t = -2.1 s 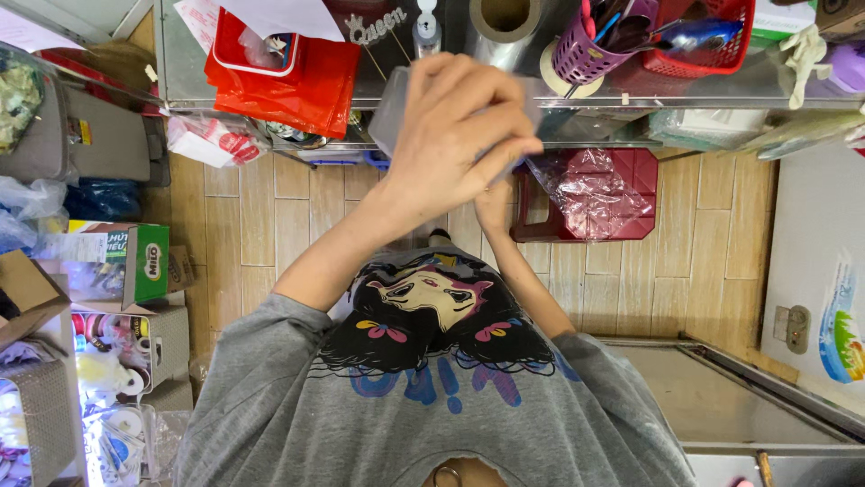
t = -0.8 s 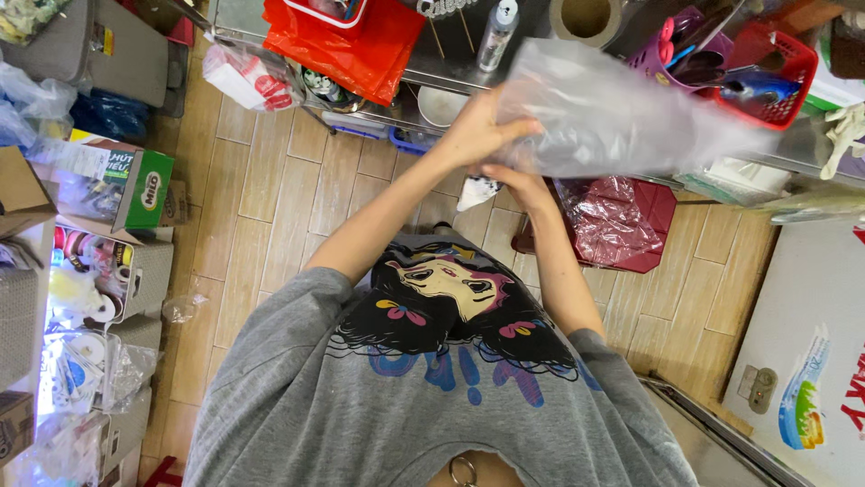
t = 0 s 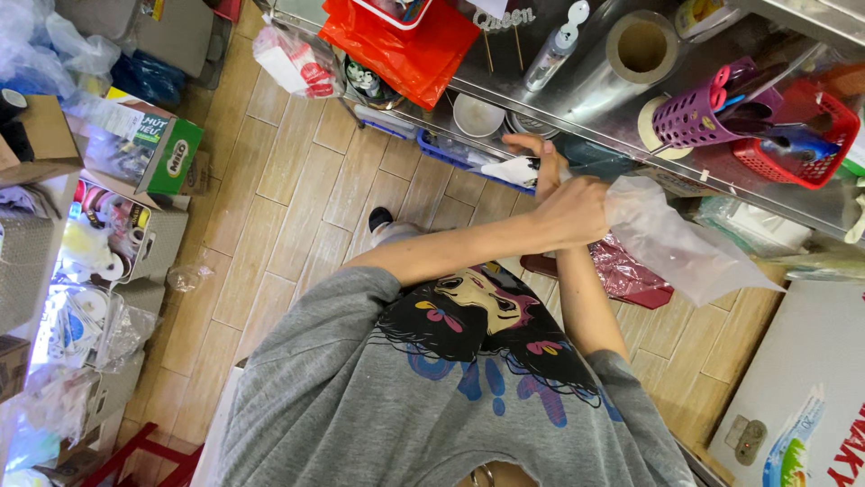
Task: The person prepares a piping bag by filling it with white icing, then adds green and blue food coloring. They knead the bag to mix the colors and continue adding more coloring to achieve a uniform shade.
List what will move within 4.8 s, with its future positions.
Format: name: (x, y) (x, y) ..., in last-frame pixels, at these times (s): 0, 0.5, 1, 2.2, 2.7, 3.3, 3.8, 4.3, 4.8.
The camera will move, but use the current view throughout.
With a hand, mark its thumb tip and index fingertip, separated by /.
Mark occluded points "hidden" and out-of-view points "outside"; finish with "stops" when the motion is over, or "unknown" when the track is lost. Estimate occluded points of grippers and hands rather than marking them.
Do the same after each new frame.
clear piping bag with icing: (635, 219) (700, 194) (682, 217) (620, 195) (568, 220) (637, 233) (623, 229) (644, 203) (618, 183)
left hand: (615, 212)/(626, 209) (566, 190)/(569, 160) (556, 177)/(556, 166) (560, 233)/(564, 190) (536, 157)/(531, 128) (580, 256)/(589, 180) (588, 254)/(595, 175) (538, 244)/(549, 190) (557, 228)/(566, 166)
right hand: (515, 143)/(533, 107) (695, 165)/(636, 178) (677, 173)/(631, 188) (690, 176)/(664, 110) (574, 195)/(574, 138) (673, 200)/(683, 149) (678, 222)/(688, 165) (652, 173)/(623, 114) (606, 186)/(601, 207)

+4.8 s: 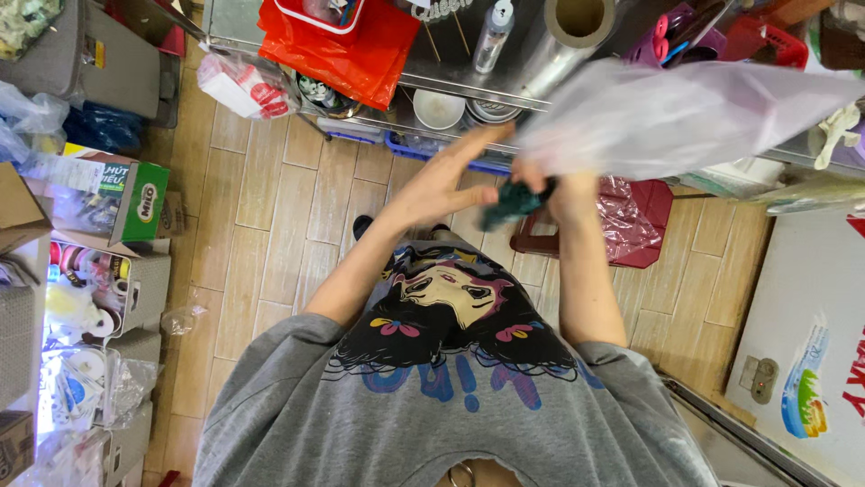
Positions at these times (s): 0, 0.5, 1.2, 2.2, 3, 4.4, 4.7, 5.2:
clear piping bag with icing: (568, 142) (557, 198) (620, 265) outside outside (431, 419) (406, 464) (383, 476)
left hand: (507, 197)/(506, 132) (537, 210)/(530, 199) (622, 270)/(604, 251) outside outside (407, 444)/(390, 463) (414, 484)/outside (435, 480)/outside
right hand: (556, 148)/(556, 170) (448, 164)/(432, 159) (522, 169)/(507, 191) outside outside (410, 469)/outside (386, 471)/(350, 479) (335, 472)/outside

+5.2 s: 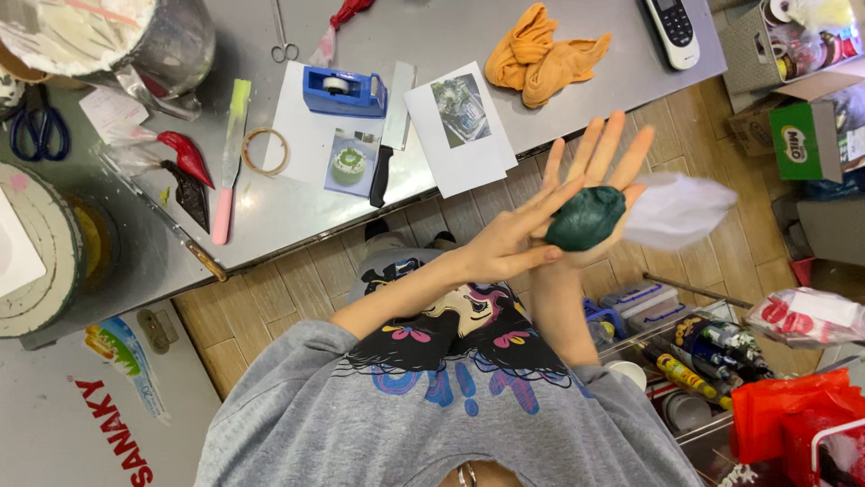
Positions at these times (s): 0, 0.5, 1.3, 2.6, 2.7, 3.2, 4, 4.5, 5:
clear piping bag with icing: (601, 216) (621, 229) (585, 233) (627, 221) (632, 204) (573, 196) (604, 193) (541, 214) (562, 261)
left hand: (561, 253)/(575, 181) (572, 279)/(609, 223) (581, 225)/(592, 203) (545, 273)/(567, 198) (534, 248)/(546, 196) (509, 195)/(506, 192) (462, 185)/(457, 171) (515, 214)/(504, 170) (518, 230)/(537, 193)
right hand: (649, 191)/(643, 136) (675, 204)/(670, 144) (537, 233)/(547, 183) (682, 200)/(685, 149) (692, 179)/(660, 183) (571, 179)/(531, 197) (619, 165)/(576, 185) (564, 201)/(524, 173) (551, 251)/(542, 176)

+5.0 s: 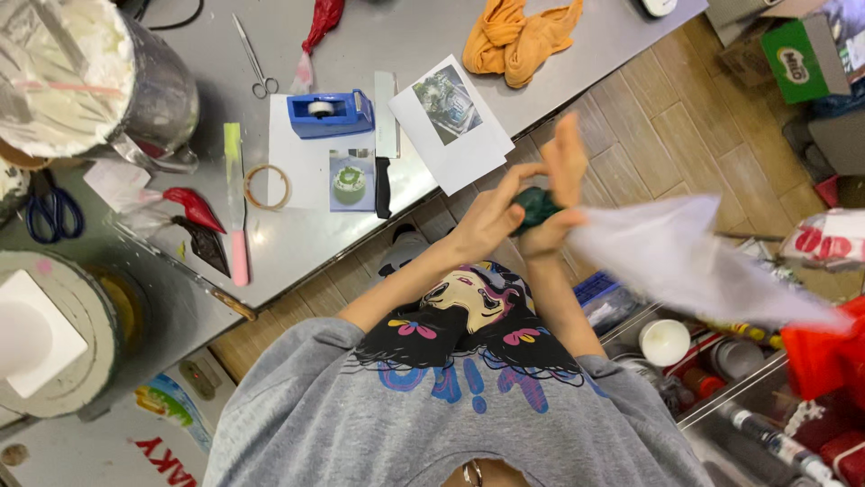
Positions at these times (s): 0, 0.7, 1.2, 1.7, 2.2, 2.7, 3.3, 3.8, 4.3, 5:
clear piping bag with icing: (581, 227) (552, 288) (706, 379) (776, 451) (695, 427) (727, 393) (703, 376) (674, 326) (653, 317) (692, 321)
left hand: (529, 206)/(542, 164) (537, 286)/(562, 227) (656, 387)/(727, 325) (696, 378)/(797, 356) (673, 407)/(678, 402) (727, 404)/(767, 401) (739, 337)/(746, 334) (645, 299)/(666, 295) (682, 306)/(677, 300) (710, 279)/(718, 295)
right hand: (568, 219)/(544, 146) (578, 306)/(612, 259) (740, 415)/(788, 375) (800, 431)/(745, 397) (731, 319)/(722, 287) (675, 276)/(710, 273) (740, 421)/(740, 414) (651, 313)/(659, 311) (659, 307)/(670, 302) (718, 346)/(715, 313)

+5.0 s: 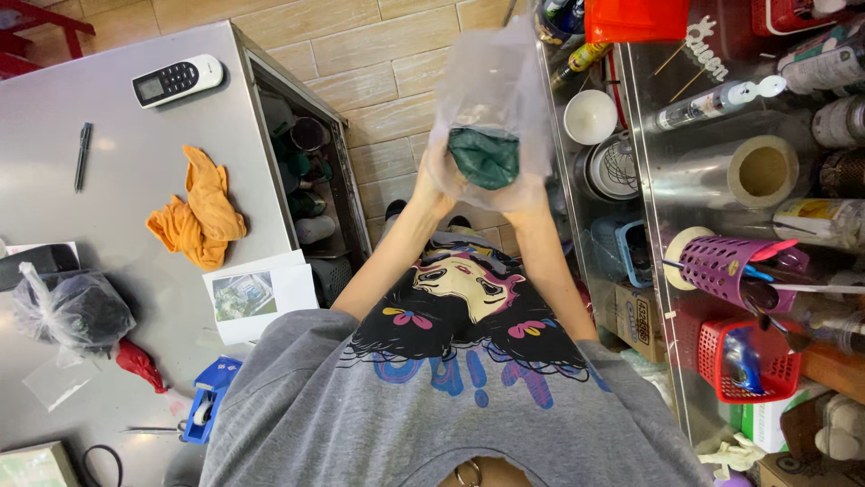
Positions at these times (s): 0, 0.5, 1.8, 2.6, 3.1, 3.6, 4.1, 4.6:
clear piping bag with icing: (487, 149) (491, 160) (433, 140) (487, 157) (485, 156) (483, 155) (479, 148) (446, 136)
gray food coloring bottle with white flip cap: (703, 106) (703, 106) (698, 105) (633, 64) (635, 51) (639, 52) (609, 75) (695, 94)
left hand: (445, 121)/(470, 112) (440, 146)/(462, 142) (435, 175)/(426, 152) (489, 186)/(470, 145) (492, 185)/(471, 144) (491, 181)/(472, 142) (475, 171)/(461, 134) (449, 175)/(424, 143)
right hand: (520, 135)/(490, 120) (517, 152)/(504, 133) (694, 72)/(765, 76) (590, 87)/(549, 80) (586, 77)/(549, 76) (591, 78)/(556, 75) (576, 117)/(574, 70) (674, 86)/(734, 63)

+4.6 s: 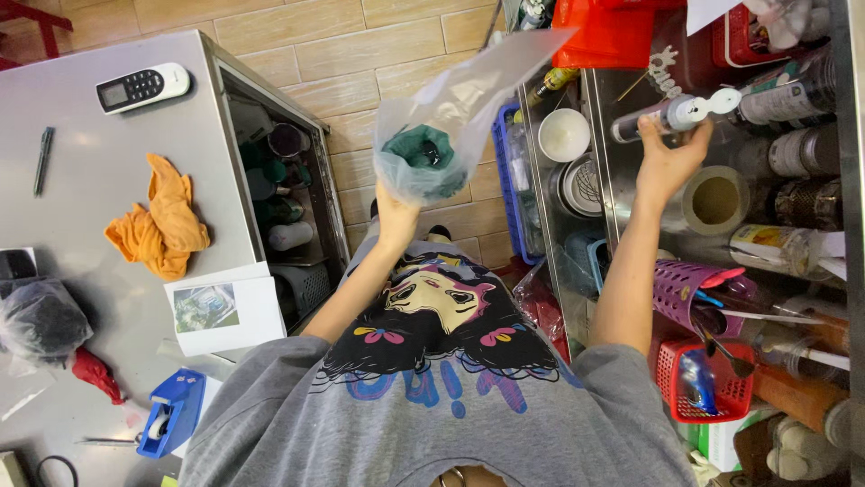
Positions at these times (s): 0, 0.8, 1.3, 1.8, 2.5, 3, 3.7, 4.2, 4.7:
clear piping bag with icing: (423, 149) (403, 49) (339, 43) (379, 24) (436, 112) (472, 136) (469, 152) (468, 147) (455, 144)
blue food coloring bottle: hidden hidden (559, 53) (517, 52) outside outside (519, 31) (505, 28) (516, 44)
left hand: (426, 187)/(402, 154) (408, 83)/(388, 65) (353, 72)/(337, 57) (384, 49)/(367, 27) (434, 149)/(397, 105) (466, 164)/(442, 128) (467, 185)/(435, 143) (471, 175)/(446, 141) (467, 176)/(438, 143)
right hand: (640, 111)/(694, 93) (514, 101)/(529, 87) (547, 35)/(584, 58) (510, 36)/(540, 26) outside/(555, 2) (485, 69)/(454, 54) (471, 140)/(452, 107) (460, 135)/(446, 106) (464, 138)/(438, 107)

